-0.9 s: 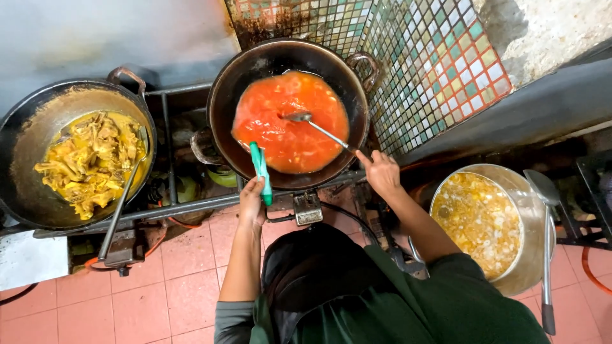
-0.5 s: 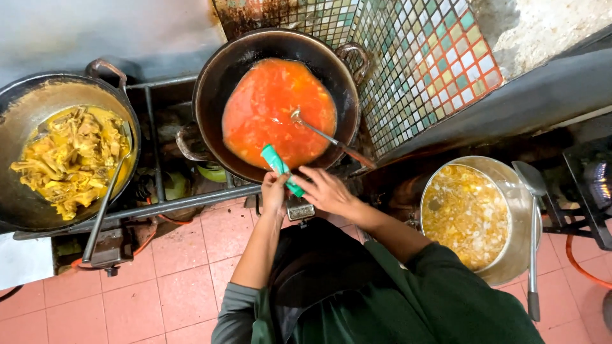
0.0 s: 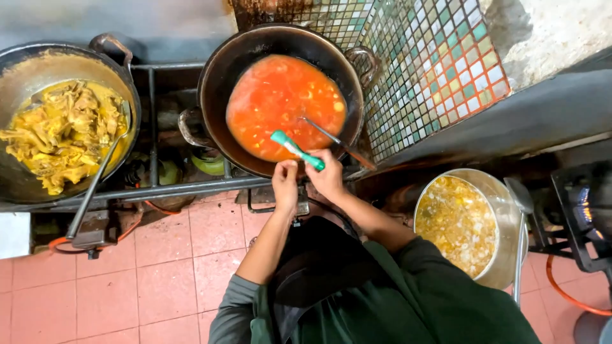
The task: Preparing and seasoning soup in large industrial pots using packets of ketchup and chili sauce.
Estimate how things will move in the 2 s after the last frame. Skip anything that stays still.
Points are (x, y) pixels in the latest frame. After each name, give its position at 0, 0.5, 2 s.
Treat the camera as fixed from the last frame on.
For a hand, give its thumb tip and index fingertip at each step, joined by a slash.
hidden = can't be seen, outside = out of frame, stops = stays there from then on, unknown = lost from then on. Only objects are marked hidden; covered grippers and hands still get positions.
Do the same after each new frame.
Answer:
left hand: (292, 162)/(295, 164) (295, 151)/(298, 148) (293, 132)/(299, 131)
right hand: (303, 165)/(307, 158) (306, 145)/(305, 140) (294, 127)/(295, 127)

